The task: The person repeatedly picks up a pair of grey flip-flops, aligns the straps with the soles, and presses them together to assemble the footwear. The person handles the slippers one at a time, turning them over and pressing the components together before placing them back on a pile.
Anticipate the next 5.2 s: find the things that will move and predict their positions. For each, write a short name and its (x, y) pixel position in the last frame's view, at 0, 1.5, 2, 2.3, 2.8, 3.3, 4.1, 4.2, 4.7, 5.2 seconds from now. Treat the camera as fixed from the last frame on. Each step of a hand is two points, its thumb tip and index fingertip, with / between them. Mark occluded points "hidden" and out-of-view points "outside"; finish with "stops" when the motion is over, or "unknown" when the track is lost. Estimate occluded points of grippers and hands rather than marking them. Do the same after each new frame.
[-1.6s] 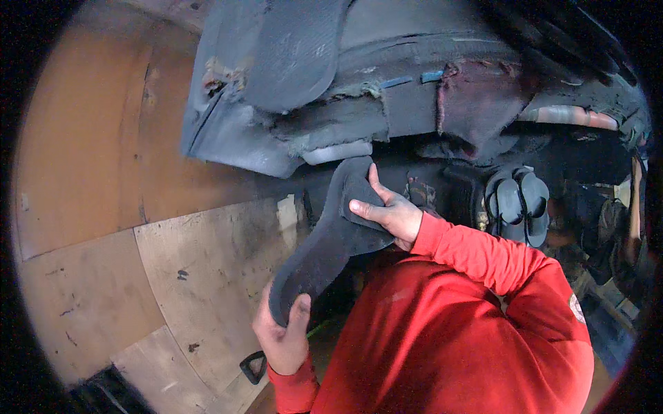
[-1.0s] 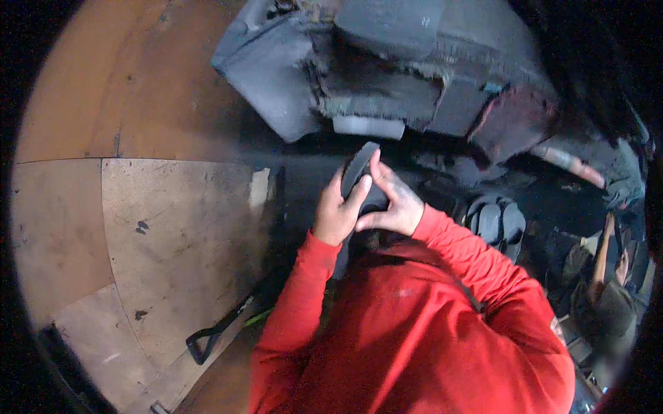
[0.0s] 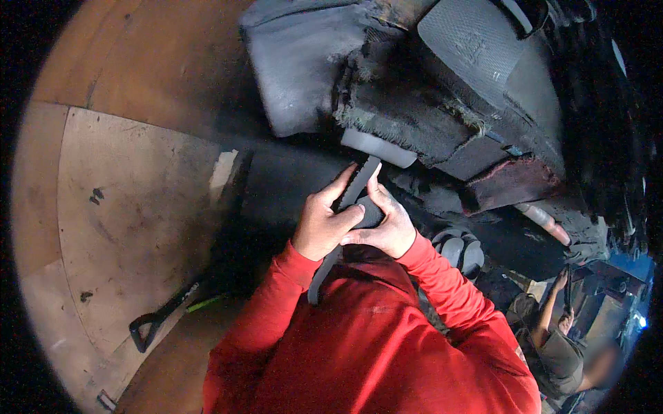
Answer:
dark grey slide sandal: (347, 212) (358, 193) (368, 183) (367, 187) (249, 276) (326, 184) (336, 214) (354, 208) (325, 190) (336, 216)
left hand: (355, 209)/(354, 167) (368, 195)/(357, 166) (357, 191)/(359, 181) (316, 226)/(315, 204) (248, 249)/(270, 217) (303, 208)/(298, 171) (349, 177)/(351, 174) (354, 181)/(360, 170) (305, 230)/(292, 190) (289, 264)/(272, 234)
right hand: (342, 245)/(374, 159) (345, 236)/(354, 195) (366, 224)/(358, 190) (341, 232)/(311, 214) (282, 347)/(256, 328) (377, 179)/(355, 167) (371, 185)/(367, 178) (383, 205)/(378, 207) (380, 166)/(360, 157) (358, 195)/(348, 179)

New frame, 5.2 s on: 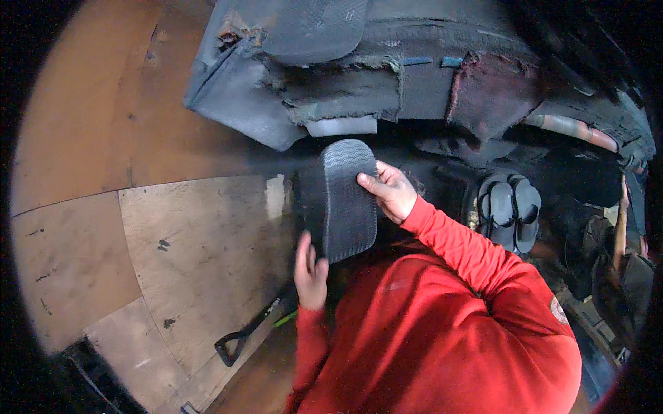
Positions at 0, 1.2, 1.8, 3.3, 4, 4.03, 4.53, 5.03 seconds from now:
dark grey slide sandal: (349, 199) (344, 187) (357, 198) (325, 180) (418, 131) (448, 118) (478, 89) (453, 87)
dark grey slide sandal: (319, 19) (319, 19) (319, 19) (319, 19) (319, 19) (319, 19) (327, 15) (352, 92)
left hand: (327, 253)/(308, 232) (297, 230)/(288, 201) (333, 179)/(328, 169) (276, 209)/(265, 187) (350, 286)/(288, 235) (359, 282)/(315, 227) (307, 101)/(273, 75) (368, 199)/(329, 144)
right hand: (361, 173)/(349, 163) (379, 250)/(359, 230) (385, 232)/(389, 183) (353, 201)/(315, 179) (451, 239)/(540, 142) (467, 223)/(502, 150) (468, 202)/(457, 166) (440, 198)/(427, 161)

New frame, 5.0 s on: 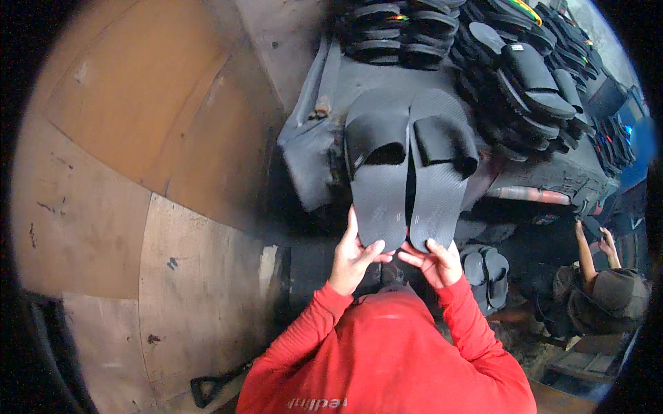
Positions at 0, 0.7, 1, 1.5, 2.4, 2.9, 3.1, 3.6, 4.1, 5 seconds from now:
dark grey slide sandal: (439, 171) (432, 173) (424, 190) (495, 273) (478, 264) (474, 264) (474, 263) (483, 266) stops
dark grey slide sandal: (378, 171) (369, 140) (383, 132) (468, 289) (481, 293) (481, 292) (494, 291) (493, 294) (498, 288) (498, 288)
dark grey slide sandal: (526, 78) (526, 78) (526, 78) (526, 78) (526, 78) (526, 78) (526, 78) (526, 78) (533, 70) (369, 251)
left hand: (381, 242)/(353, 206) (410, 156)/(393, 161) (389, 166)/(382, 171) (474, 287)/(472, 285) (449, 262)/(447, 265) (445, 270)/(442, 266) (444, 271)/(442, 266) (470, 246)/(464, 240) (562, 100)/(571, 104) (369, 233)/(361, 228)
right hand: (430, 242)/(420, 221) (409, 243)/(409, 218) (403, 252)/(397, 228) (499, 323)/(493, 314) (454, 301)/(449, 303) (454, 304)/(445, 308) (455, 311)/(459, 306) (458, 287)/(467, 268) (449, 264)/(461, 249) (361, 278)/(372, 229)

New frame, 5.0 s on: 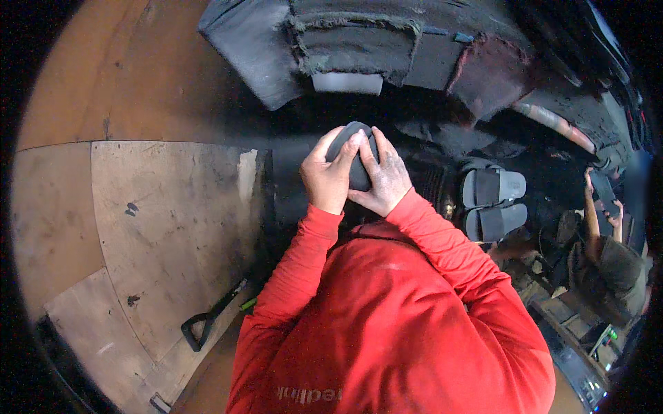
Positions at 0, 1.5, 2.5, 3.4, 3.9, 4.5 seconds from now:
dark grey slide sandal: (354, 160) (358, 142) (349, 146) (336, 150) (346, 154) (324, 181)
left hand: (353, 137)/(344, 128) (353, 116)/(345, 111) (353, 117)/(341, 108) (349, 133)/(325, 107) (350, 127)/(342, 114) (313, 212)/(289, 180)
right hand: (345, 193)/(358, 131) (362, 162)/(352, 123) (362, 160)/(348, 127) (344, 117)/(335, 117) (364, 126)/(344, 139) (339, 141)/(356, 118)

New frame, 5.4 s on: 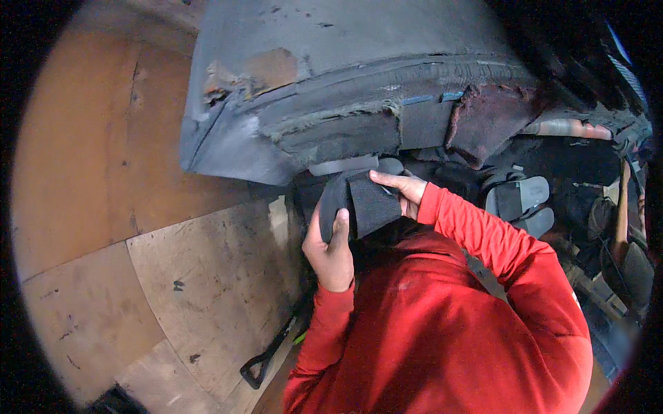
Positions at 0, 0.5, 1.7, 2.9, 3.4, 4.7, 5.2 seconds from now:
dark grey slide sandal: (357, 202) (356, 212) (365, 193) (367, 193) (355, 191) (371, 196) (360, 191)
left hand: (341, 212)/(330, 196) (359, 240)/(326, 206) (374, 207)/(352, 177) (373, 208)/(353, 179) (358, 184)/(338, 174) (355, 216)/(340, 199) (354, 186)/(344, 179)
right hand: (373, 175)/(366, 179) (357, 186)/(367, 168) (378, 211)/(361, 178) (377, 213)/(362, 184) (363, 220)/(354, 195) (397, 170)/(377, 181) (372, 172)/(363, 174)

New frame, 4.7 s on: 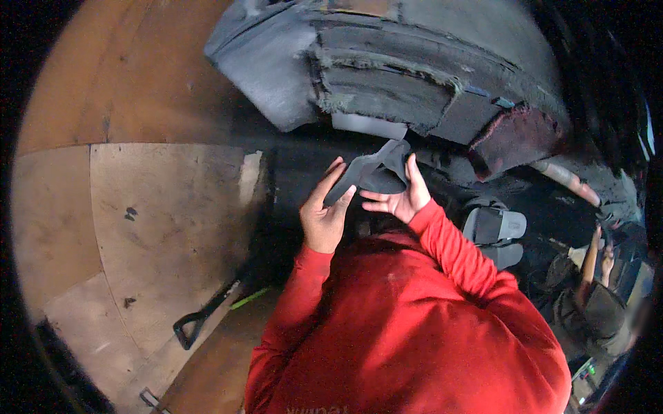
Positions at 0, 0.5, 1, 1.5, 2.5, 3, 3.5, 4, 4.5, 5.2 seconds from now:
dark grey slide sandal: (368, 173) (359, 164) (360, 164) (357, 167) (344, 206) (341, 175) (348, 176) (345, 211) (354, 164) (327, 203)
left hand: (352, 185)/(341, 164) (363, 154)/(354, 144) (354, 163)/(346, 148) (349, 172)/(341, 153) (320, 257)/(307, 224) (350, 193)/(330, 161) (345, 198)/(333, 170) (324, 268)/(310, 245) (366, 160)/(352, 141) (305, 248)/(290, 225)
right hand: (399, 157)/(373, 162) (374, 151)/(362, 151) (380, 152)/(368, 154) (375, 150)/(370, 143) (369, 181)/(358, 159) (356, 148)/(346, 142) (371, 160)/(360, 151) (355, 198)/(379, 149) (369, 145)/(358, 144) (356, 182)/(360, 155)

